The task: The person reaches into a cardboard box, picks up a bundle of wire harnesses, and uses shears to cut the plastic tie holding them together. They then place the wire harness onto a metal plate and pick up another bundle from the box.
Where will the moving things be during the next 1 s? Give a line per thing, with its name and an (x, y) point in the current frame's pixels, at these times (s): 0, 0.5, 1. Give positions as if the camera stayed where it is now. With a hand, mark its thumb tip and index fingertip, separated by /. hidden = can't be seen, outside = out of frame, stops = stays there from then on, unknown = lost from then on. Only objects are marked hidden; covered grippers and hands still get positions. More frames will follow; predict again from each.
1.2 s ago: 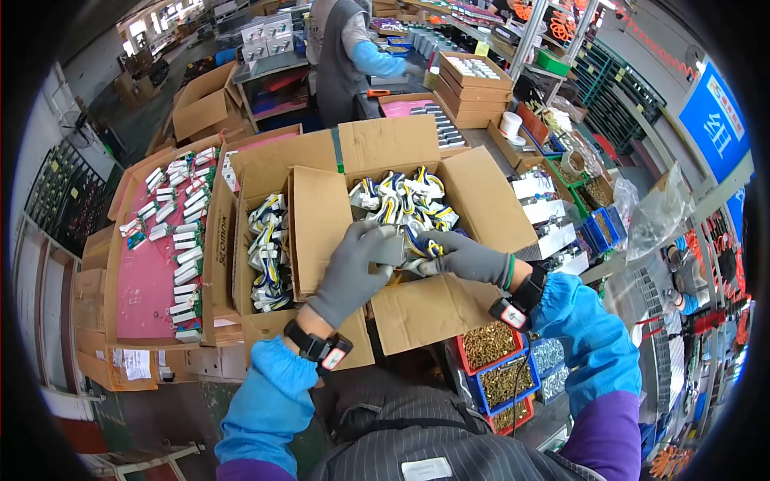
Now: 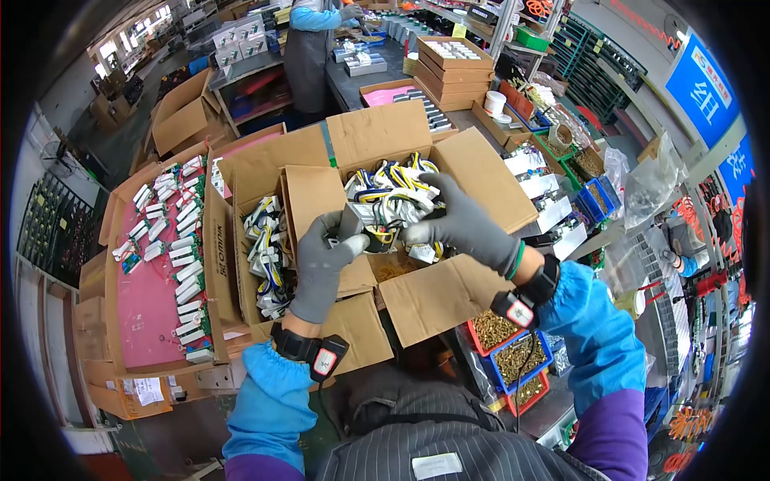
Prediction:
bundle of white, yellow and blue wire harnesses: (392, 212) (378, 206) (469, 305)
left hand: (363, 240)/(351, 221) (355, 241)/(334, 219) (434, 358)/(413, 320)
right hand: (405, 230)/(416, 178) (402, 265)/(402, 210) (475, 368)/(462, 347)

